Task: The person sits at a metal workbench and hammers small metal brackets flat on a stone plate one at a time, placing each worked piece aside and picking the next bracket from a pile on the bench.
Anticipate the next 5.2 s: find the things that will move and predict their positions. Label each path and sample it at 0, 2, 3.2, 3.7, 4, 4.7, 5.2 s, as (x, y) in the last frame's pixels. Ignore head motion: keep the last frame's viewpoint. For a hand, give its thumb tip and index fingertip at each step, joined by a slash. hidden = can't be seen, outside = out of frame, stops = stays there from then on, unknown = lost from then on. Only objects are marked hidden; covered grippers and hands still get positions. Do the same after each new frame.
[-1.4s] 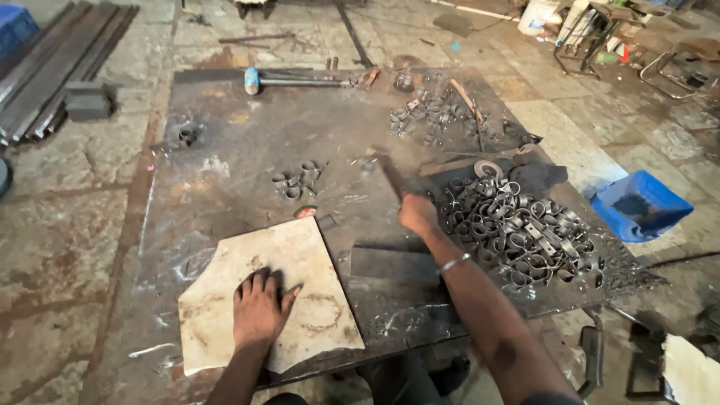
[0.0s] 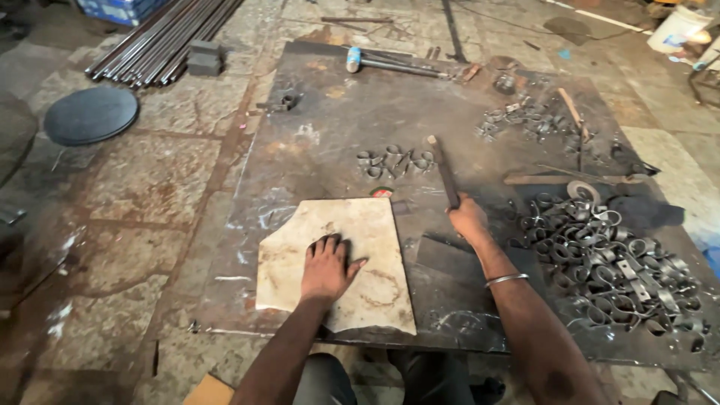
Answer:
wooden-handled hammer: (446, 178) (436, 317) (447, 324) stops
looped metal bracket: hidden (430, 180) (329, 275) (330, 273) (329, 269) (325, 275) (325, 276)
left hand: (363, 262)/(345, 242) (422, 185)/(421, 178) (328, 290)/(320, 268) (330, 289)/(320, 265) (323, 263)/(310, 267) (323, 290)/(319, 267) (323, 292)/(318, 264)
right hand: (447, 209)/(452, 197) outside/(455, 385) (435, 391)/(453, 386) (433, 393)/(452, 388) (433, 391)/(453, 383) (434, 392)/(452, 386) (434, 393)/(451, 390)

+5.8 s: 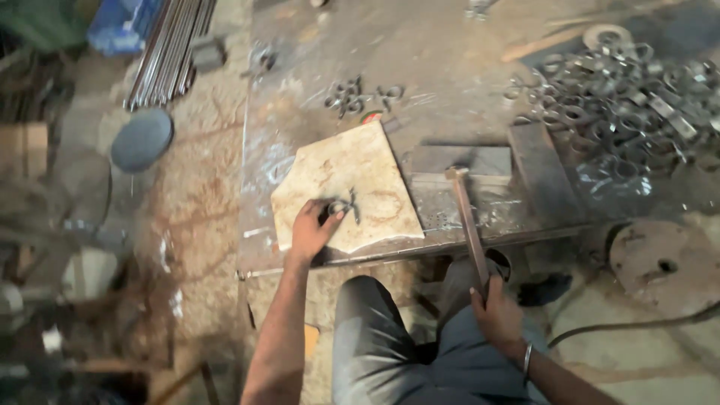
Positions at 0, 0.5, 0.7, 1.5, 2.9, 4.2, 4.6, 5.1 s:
wooden-handled hammer: (470, 231) (459, 242) (471, 243) (618, 247) (635, 242) (551, 247) (547, 250) (609, 251)
looped metal bracket: (342, 207) (339, 208) (344, 217) (519, 174) (521, 173) (439, 186) (459, 188) (531, 191)
left hand: (344, 217)/(334, 203) (340, 219)/(327, 197) (344, 228)/(329, 208) (525, 185)/(512, 162) (520, 189)/(512, 172) (445, 217)/(432, 177) (466, 215)/(451, 180) (526, 208)/(523, 186)
right hand: (474, 291)/(491, 279) (461, 298)/(479, 295) (472, 302)/(492, 299) (600, 289)/(610, 291) (612, 266)/(630, 259) (534, 286)/(541, 294) (529, 286)/(534, 290) (599, 281)/(614, 281)

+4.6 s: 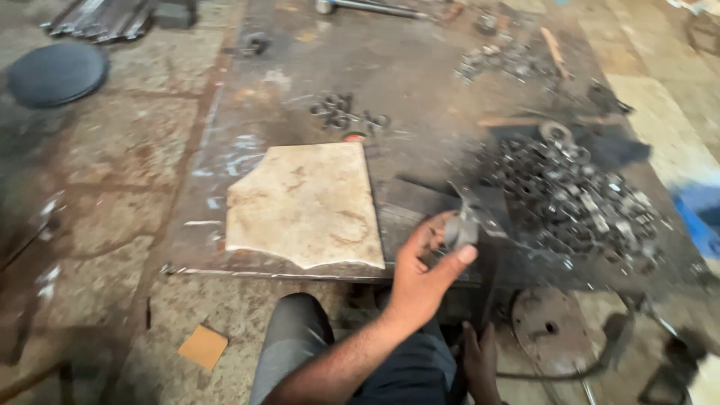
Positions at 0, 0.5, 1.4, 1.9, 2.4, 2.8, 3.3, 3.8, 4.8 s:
wooden-handled hammer: (487, 295) (542, 305) (531, 305) (424, 300) (423, 308) (417, 274) stops
looped metal bracket: (466, 225) (488, 240) (464, 215) (400, 231) (406, 233) (343, 206) (278, 204) stops
left hand: (470, 251)/(458, 216) (482, 254)/(482, 234) (460, 236)/(457, 212) (404, 272)/(382, 222) (410, 275)/(390, 224) (345, 230)/(330, 197) (285, 211)/(277, 191) (294, 222)/(269, 186) (293, 227)/(278, 187)
right hand: (467, 325)/(470, 329) (531, 330)/(541, 332) (519, 331)/(519, 340) (412, 313)/(419, 319) (408, 317)/(416, 321) (406, 310)/(413, 317) stops

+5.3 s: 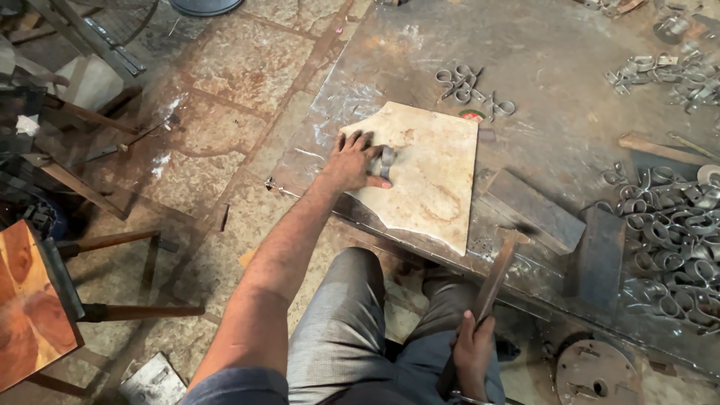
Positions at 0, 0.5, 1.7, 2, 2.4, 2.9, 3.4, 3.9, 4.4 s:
wooden-handled hammer: (493, 281) (492, 281) (491, 288) (567, 299) (554, 262) (571, 274) (562, 256) (552, 282) (519, 296)
looped metal bracket: (386, 161) (384, 162) (450, 186) (518, 208) (512, 204) (515, 198) (513, 198) (514, 202) (429, 185)
left hand: (388, 191)/(383, 148) (401, 162)/(379, 136) (443, 185)/(441, 185) (515, 204)/(506, 201) (513, 203)/(501, 202) (516, 201)/(499, 204) (517, 198)/(502, 199) (519, 203)/(502, 201) (426, 192)/(419, 185)
right hand: (468, 312)/(470, 322) (467, 312)/(470, 322) (473, 323)/(471, 331) (530, 335)/(532, 347) (538, 302)/(553, 303) (539, 317)/(554, 324) (545, 296)/(559, 299) (521, 319)/(532, 328) (488, 331)/(493, 342)

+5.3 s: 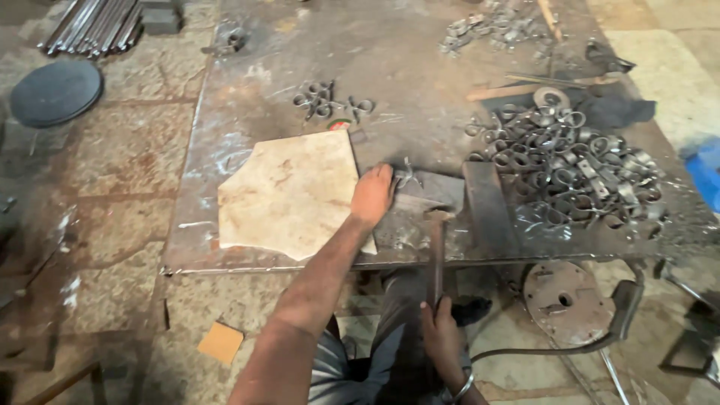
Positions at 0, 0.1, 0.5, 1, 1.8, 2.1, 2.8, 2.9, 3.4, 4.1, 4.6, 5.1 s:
wooden-handled hammer: (436, 264) (436, 266) (444, 226) (435, 220) (426, 255) (423, 251) (425, 254) (426, 253) (426, 251) (419, 254) (422, 256) (437, 264)
looped metal bracket: (405, 177) (407, 179) (406, 180) (405, 178) (284, 190) (280, 188) (280, 185) (280, 186) (283, 183) (277, 185) (274, 197) (403, 175)
left hand: (391, 180)/(385, 174) (396, 183)/(389, 177) (394, 185)/(389, 175) (392, 182)/(390, 174) (288, 186)/(281, 191) (288, 202)/(270, 174) (287, 213)/(274, 173) (288, 213)/(274, 173) (293, 208)/(273, 172) (286, 193)/(271, 161) (269, 212)/(255, 192) (406, 190)/(389, 175)
right hand: (425, 303)/(436, 306) (425, 303)/(436, 306) (436, 271)/(452, 267) (442, 259)/(460, 255) (420, 298)/(431, 302) (418, 295)/(430, 295) (420, 297)/(432, 301) (420, 295)/(432, 300) (420, 295)/(432, 300) (414, 295)/(426, 297) (416, 297)/(428, 298) (430, 304)/(431, 307)

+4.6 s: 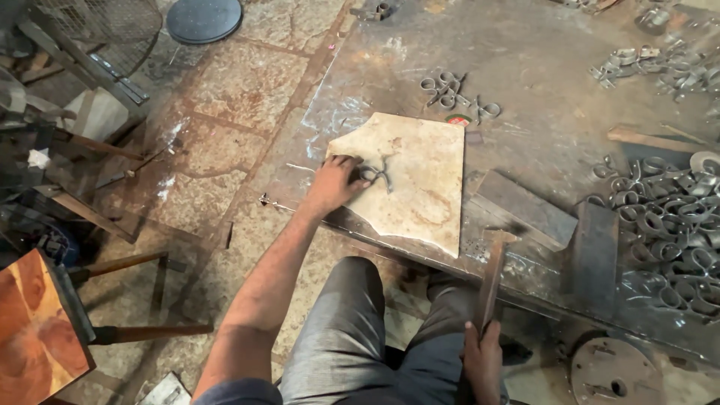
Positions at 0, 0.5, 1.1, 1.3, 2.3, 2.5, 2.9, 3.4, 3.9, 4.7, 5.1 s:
wooden-handled hammer: (491, 287) (506, 302) (598, 252) (551, 265) (547, 269) (579, 256) (547, 277) (508, 286) (507, 284) stops
looped metal bracket: (375, 173) (510, 202) (515, 210) (518, 206) (513, 207) (512, 207) (510, 202) (369, 167) (370, 162) stops
left hand: (365, 186)/(359, 162) (507, 218)/(493, 196) (510, 224)/(497, 206) (508, 223)/(496, 208) (507, 223)/(499, 205) (506, 221)/(498, 206) (506, 216)/(500, 198) (375, 170)/(371, 153) (379, 185)/(364, 145) (379, 186)/(367, 147) (378, 179)/(363, 140)
right hand: (469, 324)/(480, 330) (484, 337)/(482, 340) (569, 305)/(595, 294) (540, 305)/(559, 303) (529, 313)/(547, 316) (545, 301)/(563, 298) (521, 315)/(531, 322) (481, 321)/(488, 332) stops

